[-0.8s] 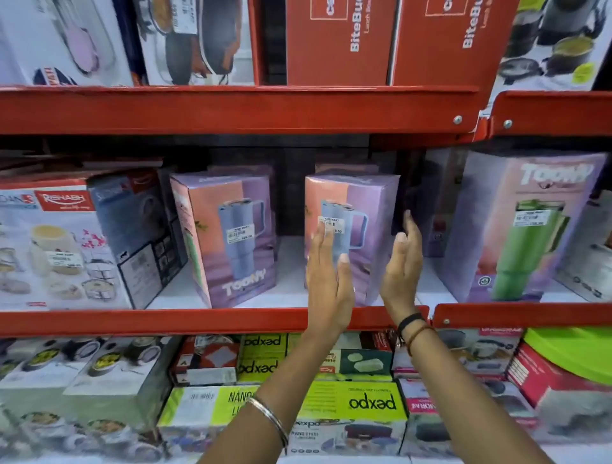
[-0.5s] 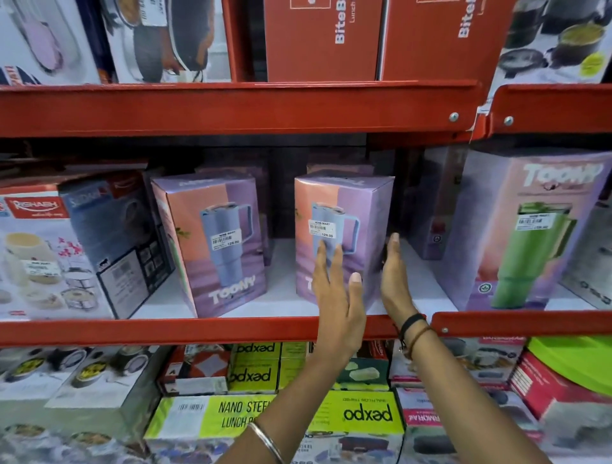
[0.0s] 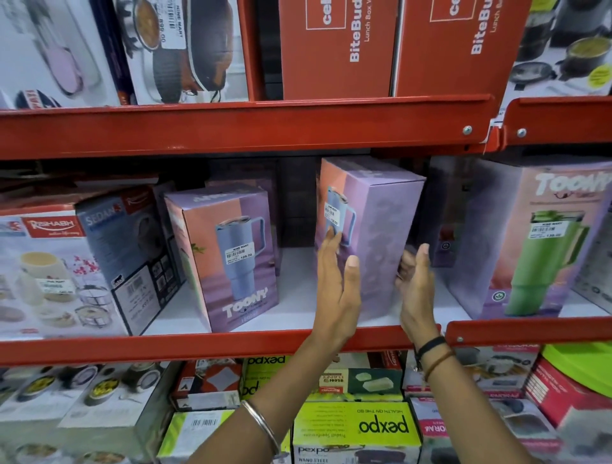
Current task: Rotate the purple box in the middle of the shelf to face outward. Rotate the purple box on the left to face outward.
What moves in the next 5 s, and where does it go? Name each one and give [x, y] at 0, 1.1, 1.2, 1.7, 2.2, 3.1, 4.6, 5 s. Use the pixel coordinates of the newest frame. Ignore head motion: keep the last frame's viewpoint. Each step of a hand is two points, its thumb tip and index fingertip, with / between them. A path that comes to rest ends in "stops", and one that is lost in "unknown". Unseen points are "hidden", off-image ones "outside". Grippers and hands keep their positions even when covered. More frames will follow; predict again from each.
purple Toony tumbler box: [366, 236] [355, 249] [354, 247] [367, 248] stops
left hand: [354, 256]/[343, 229] [356, 276]/[342, 255] [341, 267]/[336, 255] [318, 243]/[323, 239] [247, 270]/[258, 248] [135, 243]/[188, 241] [165, 259]/[178, 250] [152, 268]/[186, 251]
right hand: [420, 247]/[387, 241] [420, 222]/[379, 236] [423, 221]/[380, 237] [436, 250]/[403, 247] [367, 270]/[355, 252] [245, 262]/[237, 248] [288, 253]/[274, 246] [287, 272]/[269, 271]

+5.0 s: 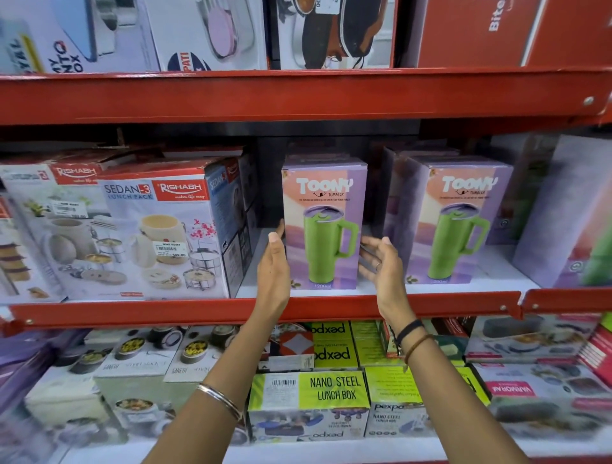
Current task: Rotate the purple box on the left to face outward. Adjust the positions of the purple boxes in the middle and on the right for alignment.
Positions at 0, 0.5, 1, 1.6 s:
left hand: [276, 230]/[282, 219] [273, 251]/[283, 229] [398, 252]/[410, 235] [421, 225]/[416, 218]
right hand: [383, 239]/[359, 240] [393, 256]/[366, 251] [506, 243]/[482, 233] [514, 226]/[479, 230]

